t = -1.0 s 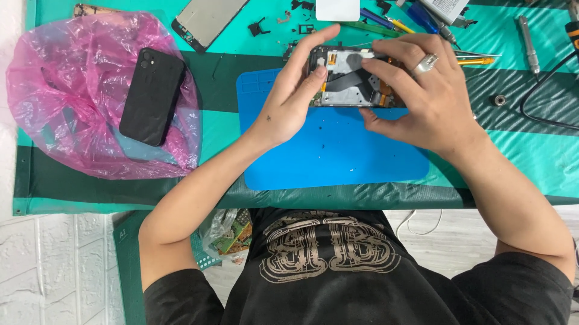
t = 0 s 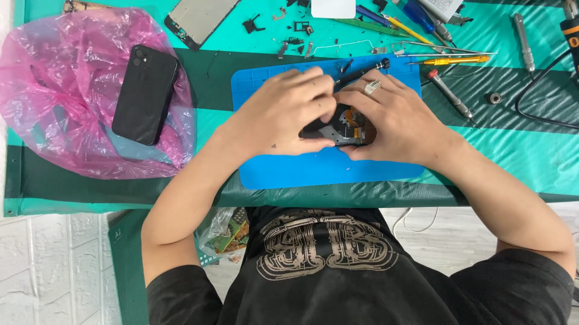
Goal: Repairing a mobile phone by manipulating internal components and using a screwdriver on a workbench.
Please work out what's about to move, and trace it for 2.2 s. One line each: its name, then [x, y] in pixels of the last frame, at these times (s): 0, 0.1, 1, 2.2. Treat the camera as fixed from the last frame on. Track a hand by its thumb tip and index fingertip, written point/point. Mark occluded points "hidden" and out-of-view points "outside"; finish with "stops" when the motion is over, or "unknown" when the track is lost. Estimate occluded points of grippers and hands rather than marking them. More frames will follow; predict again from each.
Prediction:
opened phone with exposed internal components: [331, 123] [331, 123] [349, 121] [352, 122]
left hand: [332, 145]/[317, 118] [329, 141]/[319, 125] [343, 131]/[354, 134] [348, 133]/[350, 136]
right hand: [342, 144]/[336, 100] [345, 146]/[336, 100] [412, 88]/[384, 63] [378, 87]/[381, 66]

